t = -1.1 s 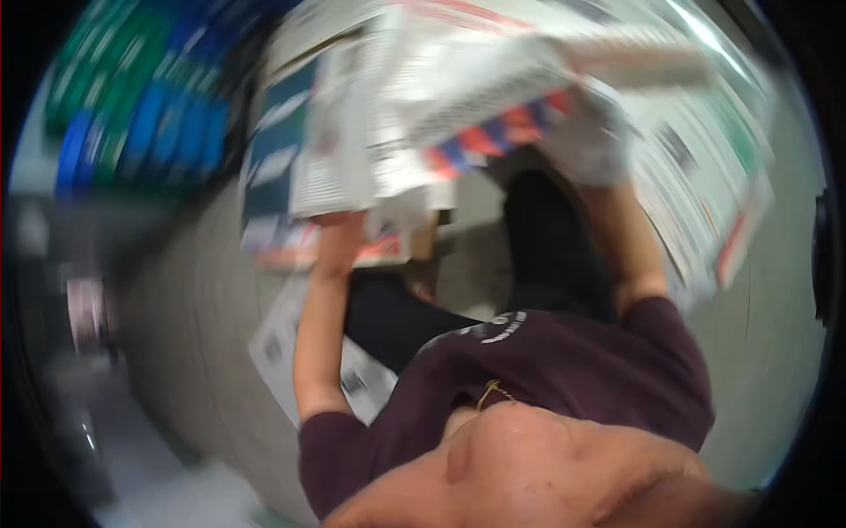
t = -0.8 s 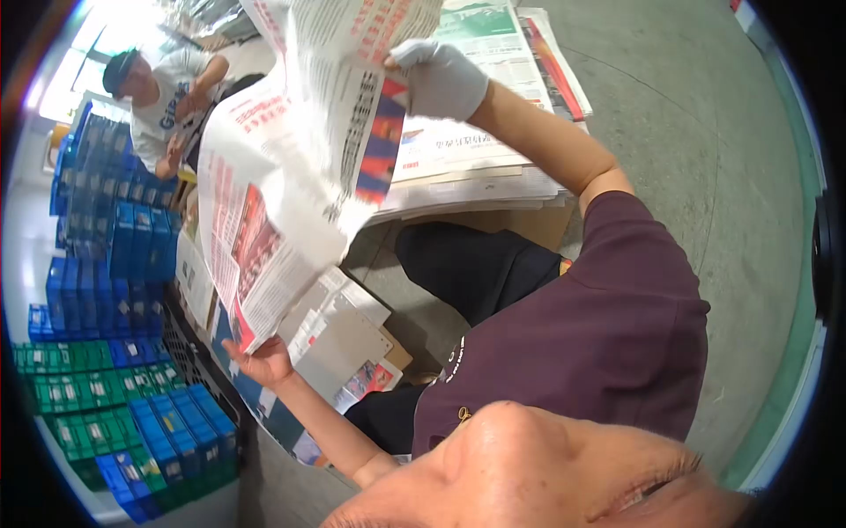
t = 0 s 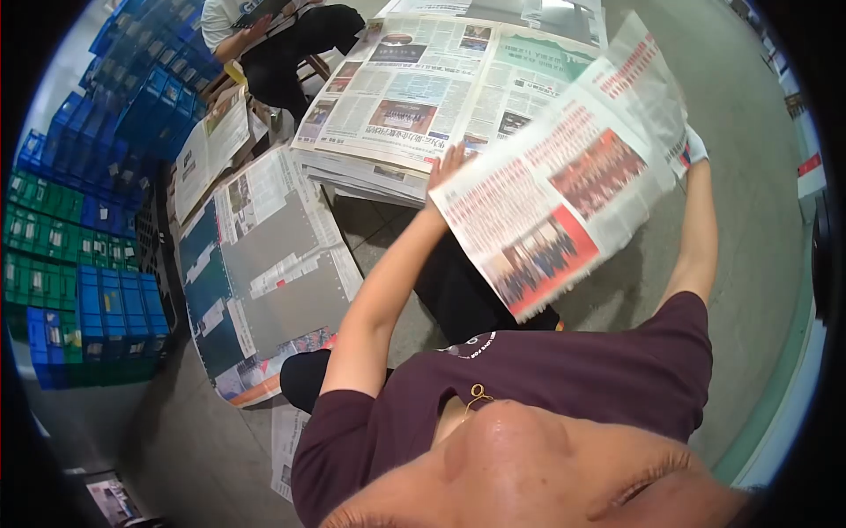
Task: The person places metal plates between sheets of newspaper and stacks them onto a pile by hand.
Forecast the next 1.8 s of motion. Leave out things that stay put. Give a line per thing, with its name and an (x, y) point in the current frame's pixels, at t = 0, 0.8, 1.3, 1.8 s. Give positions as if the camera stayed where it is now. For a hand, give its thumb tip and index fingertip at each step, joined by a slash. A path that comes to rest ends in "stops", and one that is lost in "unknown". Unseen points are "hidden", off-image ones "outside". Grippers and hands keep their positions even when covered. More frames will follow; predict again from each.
newspaper sheet with red headlines: (575, 178) (615, 165) (621, 163) (607, 152)
left hand: (488, 190)/(480, 157) (443, 161)/(413, 134) (460, 157)/(446, 122) (461, 151)/(439, 121)
right hand: (675, 119)/(662, 115) (690, 119)/(684, 115) (692, 113)/(686, 109) (670, 90)/(674, 91)

